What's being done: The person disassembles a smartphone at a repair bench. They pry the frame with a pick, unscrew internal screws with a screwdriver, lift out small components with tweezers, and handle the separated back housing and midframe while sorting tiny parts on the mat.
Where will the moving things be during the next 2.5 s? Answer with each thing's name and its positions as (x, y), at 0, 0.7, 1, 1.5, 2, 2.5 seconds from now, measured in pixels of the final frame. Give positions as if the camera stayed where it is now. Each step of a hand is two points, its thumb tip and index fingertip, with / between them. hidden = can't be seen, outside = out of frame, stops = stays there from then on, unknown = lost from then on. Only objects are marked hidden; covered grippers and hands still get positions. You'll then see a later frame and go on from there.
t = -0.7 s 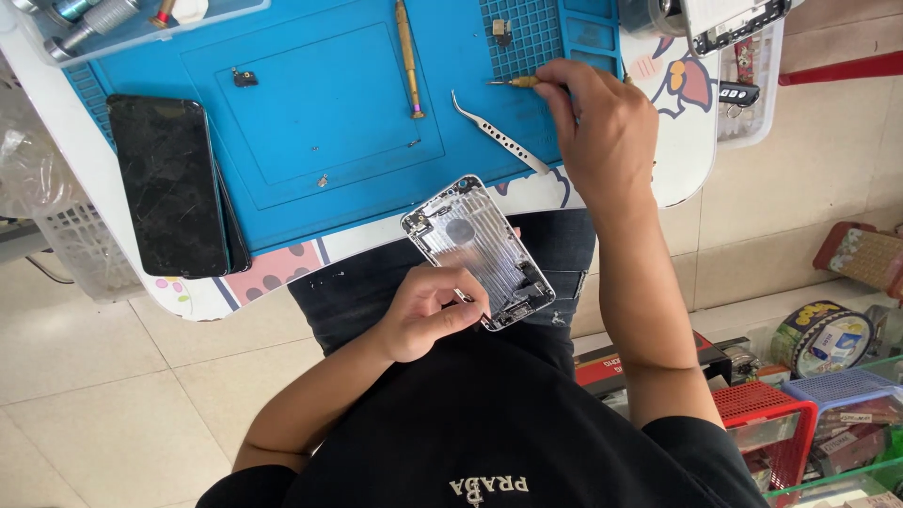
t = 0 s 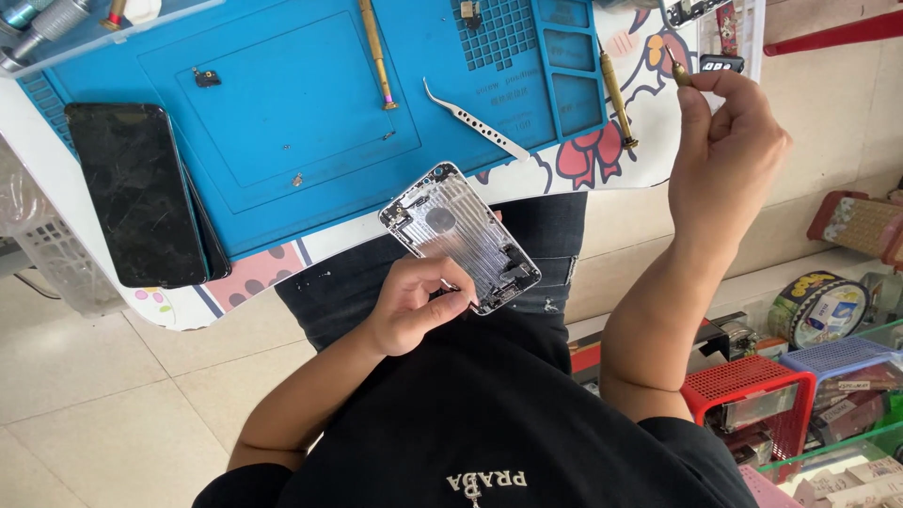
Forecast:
silver phone back housing: (460, 237) (456, 238) (455, 238) (451, 237) (450, 236) (419, 230)
small gold screwdriver: (681, 76) (633, 64) (626, 78) (619, 94) stops
left hand: (464, 299)/(468, 302) (462, 304)/(466, 306) (462, 303)/(466, 305) (460, 301)/(467, 302) (459, 299)/(466, 300) (429, 295)/(437, 292)
right hand: (694, 94)/(696, 92) (651, 74)/(661, 71) (645, 78)/(652, 77) (655, 76)/(657, 54) (626, 124)/(616, 68) (508, 142)/(506, 85)

